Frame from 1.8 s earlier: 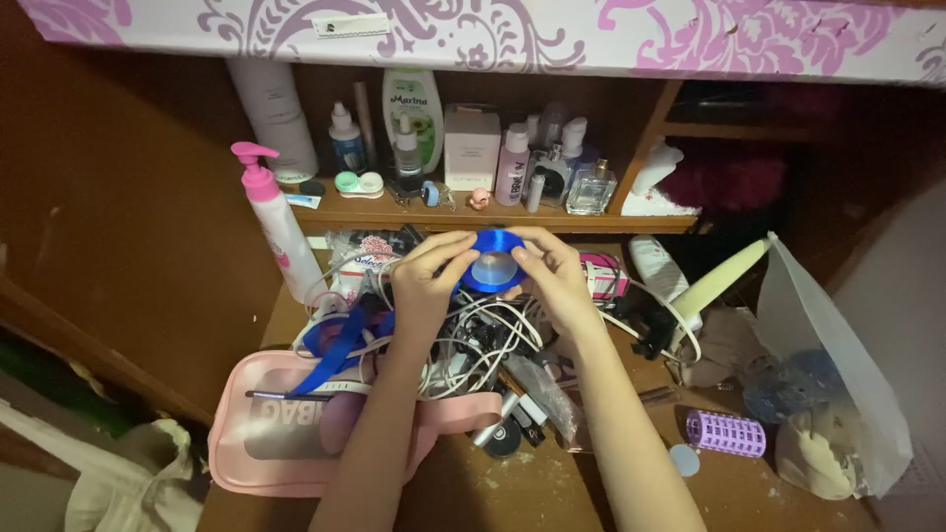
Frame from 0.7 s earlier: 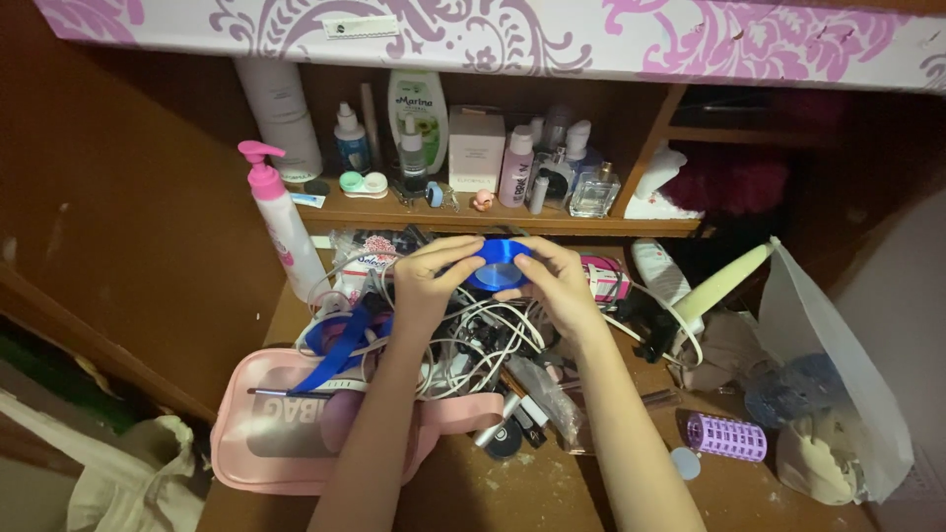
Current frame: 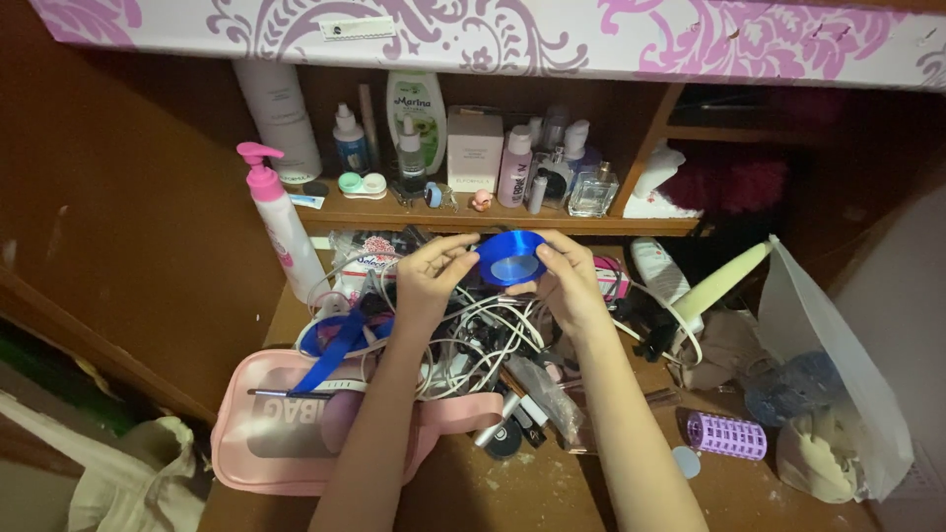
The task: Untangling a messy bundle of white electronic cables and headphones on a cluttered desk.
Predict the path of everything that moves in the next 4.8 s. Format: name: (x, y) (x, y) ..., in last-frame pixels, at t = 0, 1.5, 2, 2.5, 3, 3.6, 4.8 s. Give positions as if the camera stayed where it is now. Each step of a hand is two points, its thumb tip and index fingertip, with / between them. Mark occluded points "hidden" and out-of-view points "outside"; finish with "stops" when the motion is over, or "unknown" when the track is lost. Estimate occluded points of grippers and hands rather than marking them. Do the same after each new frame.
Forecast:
left hand: (474, 252)/(475, 237) (482, 268)/(478, 254) (431, 247)/(446, 251) (487, 273)/(470, 292) (432, 242)/(415, 208) (477, 251)/(481, 233) (466, 244)/(469, 228)
right hand: (538, 245)/(519, 239) (553, 239)/(529, 233) (555, 237)/(530, 230) (558, 233)/(535, 227) (532, 241)/(514, 235) (528, 242)/(510, 237) (508, 251)/(507, 225)

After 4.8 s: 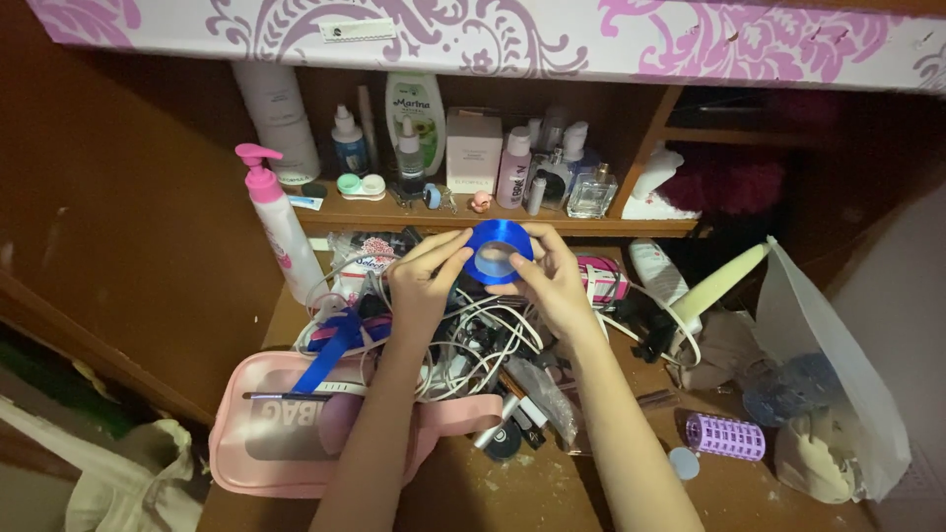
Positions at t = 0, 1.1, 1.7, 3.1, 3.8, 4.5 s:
blue satin ribbon roll: (497, 253) (510, 252) (516, 245) (498, 255) (495, 261) (489, 277)
left hand: (467, 245)/(470, 230) (465, 256)/(479, 230) (465, 256)/(484, 245) (472, 248)/(472, 233) (474, 250)/(472, 235) (478, 255)/(481, 243)
right hand: (509, 253)/(508, 227) (531, 244)/(530, 221) (540, 240)/(542, 217) (505, 262)/(509, 232) (497, 271)/(496, 230) (507, 269)/(500, 241)

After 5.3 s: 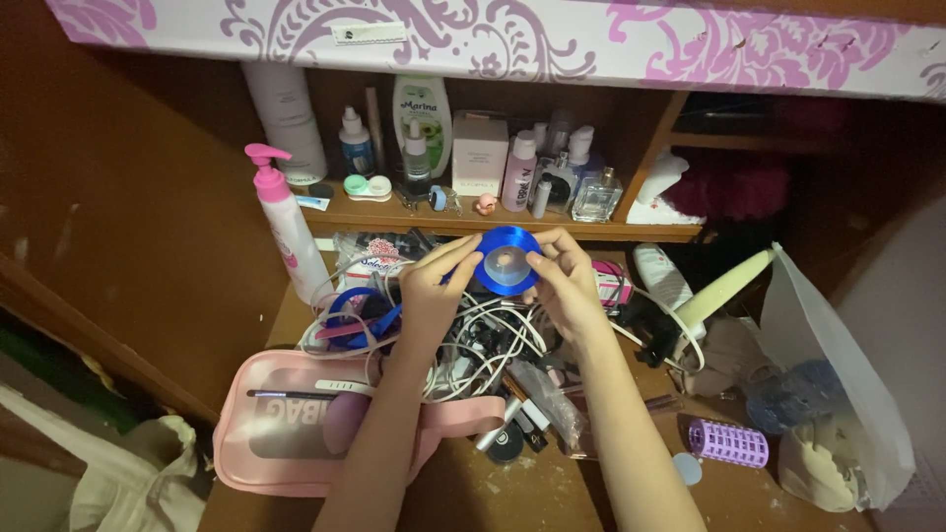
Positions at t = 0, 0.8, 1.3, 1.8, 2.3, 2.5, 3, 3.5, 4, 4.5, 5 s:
left hand: (477, 251)/(480, 232) (476, 251)/(483, 227) (475, 249)/(485, 230) (478, 252)/(486, 239) (467, 249)/(481, 234) (466, 250)/(478, 240) (469, 248)/(475, 240) (471, 251)/(479, 237) (467, 251)/(475, 238) (452, 246)/(458, 233) (459, 250)/(470, 237)
right hand: (530, 255)/(526, 245) (526, 254)/(521, 227) (520, 254)/(508, 240) (517, 256)/(504, 247) (535, 241)/(518, 238) (538, 243)/(519, 238) (537, 241)/(520, 233) (543, 240)/(532, 234) (535, 255)/(530, 242) (510, 277)/(512, 245) (520, 264)/(514, 240)

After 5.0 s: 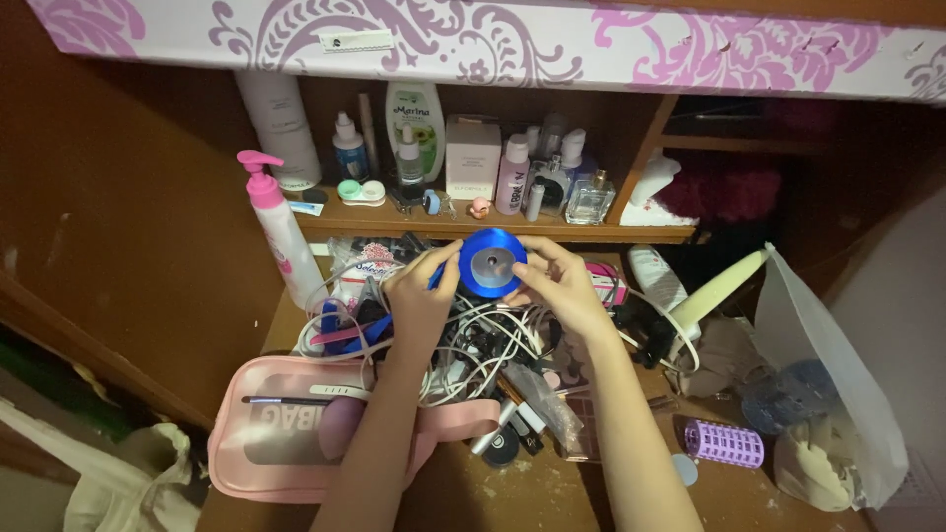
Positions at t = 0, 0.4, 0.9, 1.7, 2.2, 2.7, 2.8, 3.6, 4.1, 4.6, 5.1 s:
left hand: (453, 253)/(462, 241) (455, 252)/(463, 238) (465, 255)/(464, 232) (474, 259)/(483, 241) (468, 255)/(475, 238) (469, 260)/(469, 243) (468, 256)/(469, 240) (431, 249)/(444, 237) (451, 252)/(460, 244) (460, 253)/(470, 239) (456, 255)/(467, 241)
right hand: (513, 266)/(507, 243) (520, 251)/(508, 251) (517, 252)/(510, 253) (511, 262)/(502, 244) (507, 270)/(504, 240) (513, 267)/(513, 236) (518, 263)/(516, 236) (525, 262)/(525, 237) (532, 253)/(531, 229) stops

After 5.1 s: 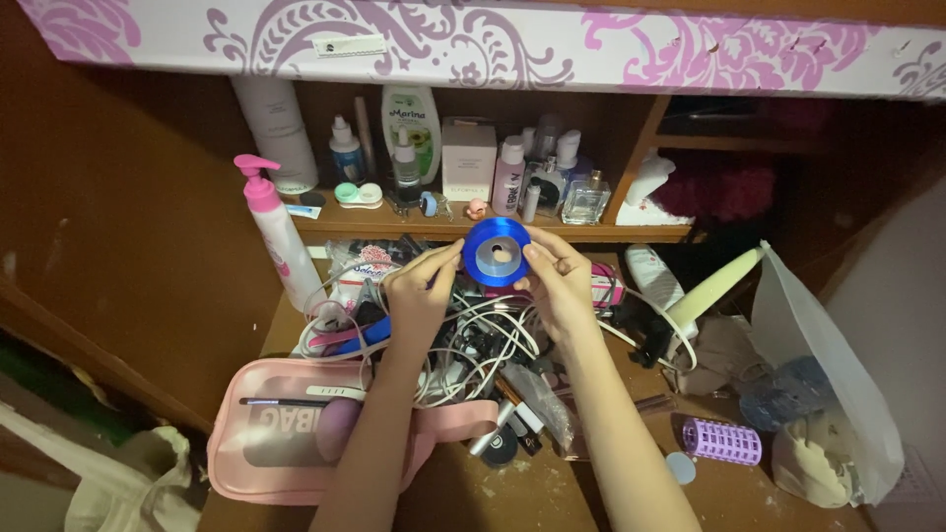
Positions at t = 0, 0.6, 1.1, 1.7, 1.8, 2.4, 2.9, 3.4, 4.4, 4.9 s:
blue satin ribbon roll: (498, 253) (489, 246) (492, 261) (490, 268) (489, 263) (484, 273) (484, 273) (486, 277) (485, 270) (490, 268)
right hand: (528, 250)/(523, 229) (517, 251)/(515, 232) (516, 252)/(508, 242) (513, 256)/(503, 243) (516, 251)/(505, 240) (504, 258)/(493, 241) (506, 259)/(493, 246) (506, 259)/(492, 248) (513, 260)/(501, 245) (515, 253)/(502, 247)

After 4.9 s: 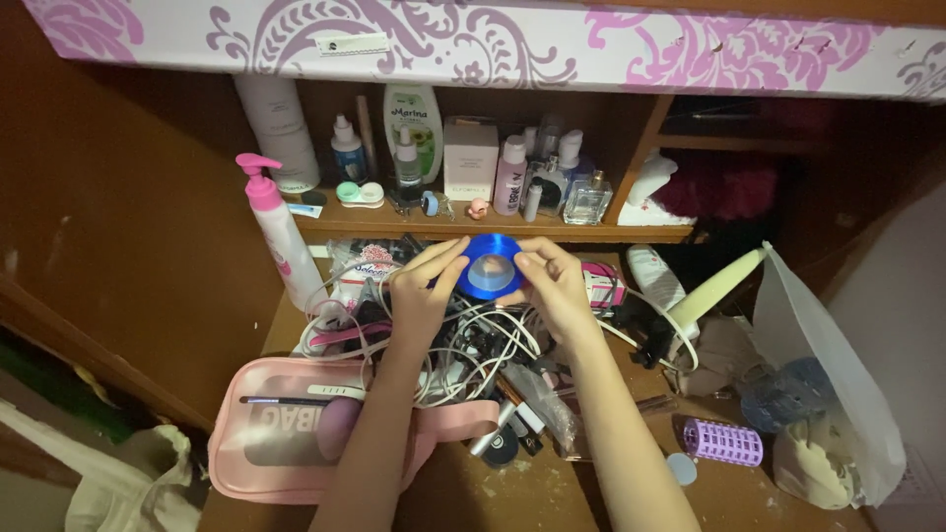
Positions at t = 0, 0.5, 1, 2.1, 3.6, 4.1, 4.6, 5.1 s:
blue satin ribbon roll: (491, 267) (496, 256) (497, 267) (491, 267) (470, 268) (470, 276) (487, 276) (603, 331)
left hand: (464, 255)/(468, 236) (461, 253)/(465, 236) (466, 256)/(472, 243) (460, 254)/(468, 238) (451, 263)/(455, 255) (464, 255)/(468, 260) (479, 270)/(485, 249) (576, 311)/(583, 309)
right hand: (516, 253)/(504, 247) (530, 252)/(517, 247) (519, 253)/(501, 246) (517, 258)/(502, 240) (483, 299)/(485, 266) (466, 322)/(483, 224) (481, 319)/(506, 222) (583, 378)/(630, 283)

